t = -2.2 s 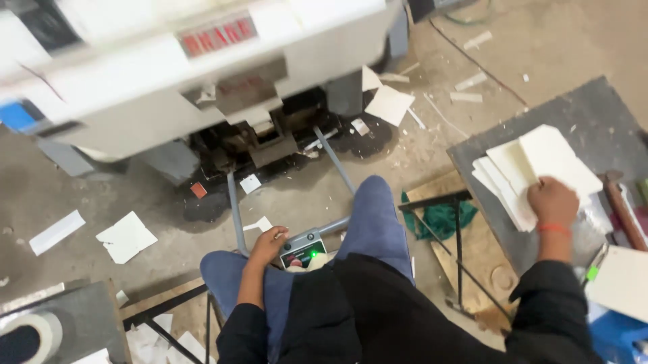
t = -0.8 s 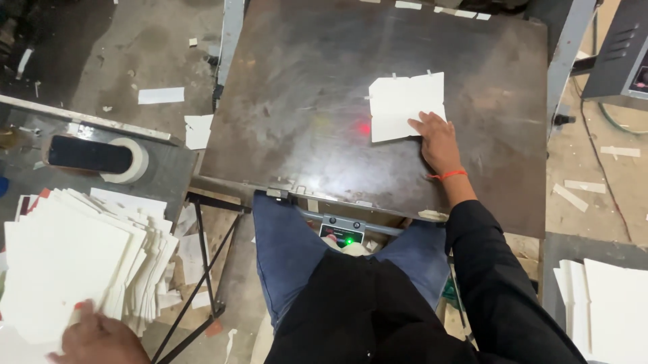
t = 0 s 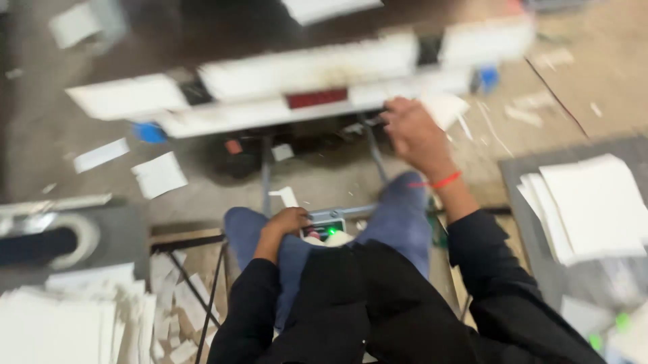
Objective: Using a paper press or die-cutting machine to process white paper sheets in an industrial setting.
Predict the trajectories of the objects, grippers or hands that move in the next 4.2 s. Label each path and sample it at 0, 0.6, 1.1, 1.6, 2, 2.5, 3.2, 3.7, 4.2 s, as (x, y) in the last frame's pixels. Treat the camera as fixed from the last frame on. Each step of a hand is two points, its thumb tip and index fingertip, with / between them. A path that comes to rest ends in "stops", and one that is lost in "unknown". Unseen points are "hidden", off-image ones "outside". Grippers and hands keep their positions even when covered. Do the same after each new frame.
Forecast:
white die-cut paper sheet: (330, 6) (330, 6) (330, 6) (330, 6) (338, 115) (67, 297) hidden hidden hidden
white die-cut paper sheet: (595, 207) (610, 201) (614, 220) (647, 193) (365, 108) (326, 88) (370, 69) hidden hidden
white die-cut paper sheet: hidden hidden hidden (602, 213) (602, 213) (602, 213) (602, 213) (602, 213) outside
left hand: (309, 223)/(306, 216) (303, 211)/(302, 209) (294, 208)/(289, 208) (346, 229)/(353, 218) (366, 180)/(351, 145) (88, 340)/(81, 327) (283, 234)/(280, 220) (307, 209)/(304, 207) (313, 215)/(312, 215)
right hand: (389, 128)/(385, 121) (561, 219)/(583, 226) (576, 232)/(586, 224) (623, 213)/(621, 197) (393, 131)/(376, 115) (364, 111)/(344, 103) (333, 112)/(340, 90) (566, 222)/(611, 226) (591, 224)/(596, 229)

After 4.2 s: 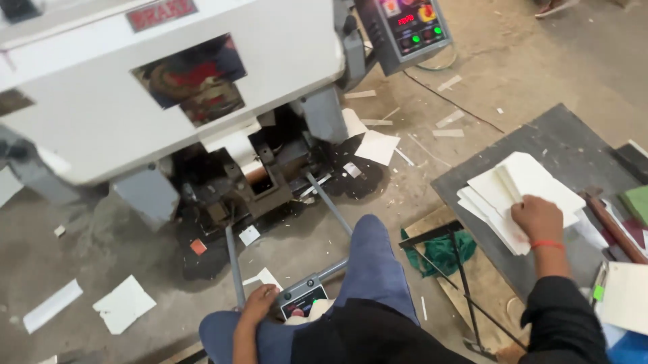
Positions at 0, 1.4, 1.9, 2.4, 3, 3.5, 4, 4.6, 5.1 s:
white die-cut paper sheet: hidden (251, 175) outside outside stops
white die-cut paper sheet: (540, 189) (310, 142) (257, 170) (256, 176) hidden hidden hidden (252, 135) (302, 220)
white die-cut paper sheet: hidden (467, 217) (467, 217) (467, 217) (467, 217) (524, 193) (520, 197) (532, 185) (317, 158)
left hand: (277, 290)/(277, 289) (304, 219)/(279, 196) outside outside (282, 298)/(282, 295) (258, 289)/(250, 292) (305, 307)/(300, 299) (326, 287)/(329, 280) (313, 267)/(299, 241)
right hand: (509, 209)/(515, 211) (342, 175)/(326, 163) (288, 182)/(272, 183) (270, 200)/(265, 182) (349, 174)/(346, 164) (503, 215)/(516, 212) (507, 207)/(512, 213) (517, 200)/(513, 196) (346, 184)/(327, 170)

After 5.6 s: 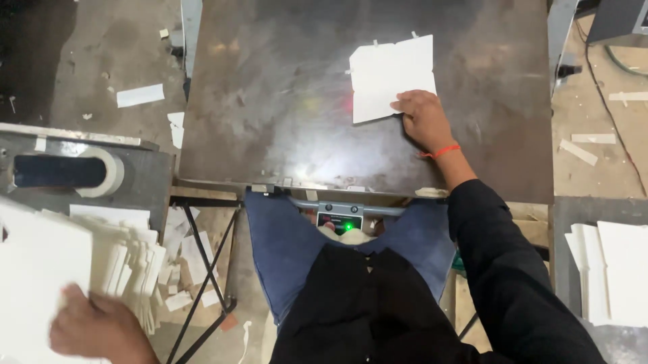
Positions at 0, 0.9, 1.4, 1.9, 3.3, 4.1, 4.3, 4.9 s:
white die-cut paper sheet: (393, 79) outside hidden hidden (283, 169) (55, 285) (65, 282) (65, 282)
white die-cut paper sheet: (625, 273) (625, 273) (625, 273) (647, 280) (395, 85) (397, 78) (413, 40) hidden
white die-cut paper sheet: hidden hidden hidden hidden (626, 285) (626, 285) (626, 285) (644, 281)
left hand: (98, 305)/(86, 291) (324, 209)/(325, 199) (318, 202)/(319, 199) (314, 201)/(314, 198) (239, 214)/(248, 193) (133, 279)/(122, 275) (280, 214)/(277, 207) (311, 188)/(313, 189)
right hand: (410, 114)/(395, 106) (376, 54)/(375, 27) (613, 260)/outside (588, 241)/(626, 252) (413, 119)/(398, 109) (399, 112)/(402, 95) (395, 70)/(407, 49) (587, 283)/(616, 288)

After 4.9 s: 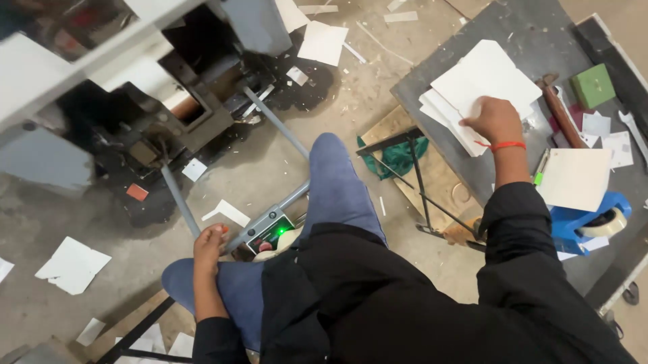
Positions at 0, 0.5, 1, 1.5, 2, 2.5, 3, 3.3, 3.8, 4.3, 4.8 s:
white die-cut paper sheet: hidden hidden hidden (179, 119) outside outside stops
white die-cut paper sheet: (486, 89) (499, 89) (489, 86) (226, 72) (147, 111) (160, 121) (87, 69) stops
white die-cut paper sheet: hidden hidden hidden (474, 96) (474, 96) (474, 96) (474, 96) (486, 84) (506, 97) (495, 88) (443, 48)
left hand: (220, 226)/(224, 224) (225, 232)/(221, 233) (279, 240)/(284, 229) (266, 161)/(229, 132) outside (154, 357)/(139, 356) (243, 223)/(241, 223) (247, 222)/(247, 221) (241, 229)/(237, 225) (264, 237)/(253, 228) (263, 174)/(268, 169)
right hand: (463, 118)/(482, 104) (483, 114)/(486, 116) (484, 114)/(480, 105) (297, 108)/(276, 93) (232, 102)/(206, 105) (217, 126)/(210, 105) (332, 73)/(329, 57) (464, 119)/(486, 104) (481, 120)/(489, 125) (474, 118)/(480, 111) (452, 87)/(442, 67)

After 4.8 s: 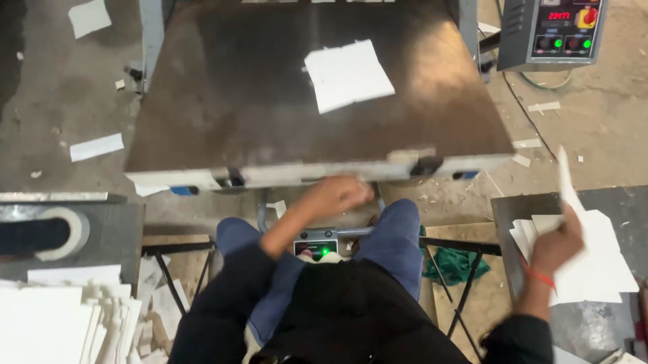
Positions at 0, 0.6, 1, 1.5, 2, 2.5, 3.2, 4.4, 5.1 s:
white die-cut paper sheet: (348, 76) (239, 205) (12, 343) (20, 350) hidden hidden hidden hidden hidden
white die-cut paper sheet: (567, 192) (344, 109) (340, 103) (349, 99) hidden hidden hidden (11, 303) (5, 332)
white die-cut paper sheet: (589, 255) (589, 255) (589, 255) (589, 255) (598, 243) (598, 259) (585, 255) (337, 106) (347, 98)
left hand: (362, 192)/(366, 191) (208, 244)/(211, 228) outside (302, 244)/(297, 234) (309, 217)/(307, 218) (275, 228)/(270, 224) (313, 246)/(317, 252) (55, 359)/(46, 356) (294, 236)/(289, 228)
right hand: (554, 227)/(555, 206) (363, 138)/(352, 131) (352, 137)/(348, 121) (336, 118)/(341, 105) (554, 242)/(584, 254) (563, 276)/(576, 274) (557, 268)/(559, 273) (362, 136)/(351, 130) (347, 118)/(350, 106)

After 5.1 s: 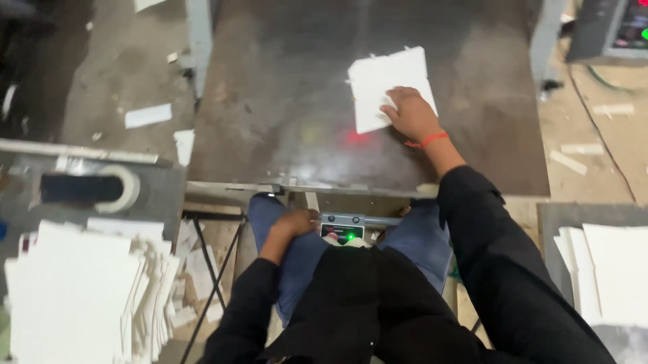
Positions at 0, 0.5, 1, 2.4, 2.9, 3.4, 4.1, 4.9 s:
white die-cut paper sheet: (392, 89) hidden hidden (359, 164) (77, 263) (54, 295) stops
white die-cut paper sheet: (620, 273) (617, 288) (621, 269) (379, 116) (370, 101) (368, 104) hidden hidden
left hand: (319, 224)/(314, 216) (279, 214)/(274, 213) (335, 259)/(328, 257) (357, 211)/(360, 178) (113, 306)/(110, 293) (250, 246)/(248, 235) (333, 145)/(356, 150) (304, 225)/(300, 220)
right hand: (387, 110)/(390, 97) (575, 279)/(589, 296) (585, 281)/(593, 275) (400, 147)/(387, 133) (391, 133)/(378, 125) (372, 119)/(372, 107) (588, 270)/(600, 276) (581, 301)/(587, 301)

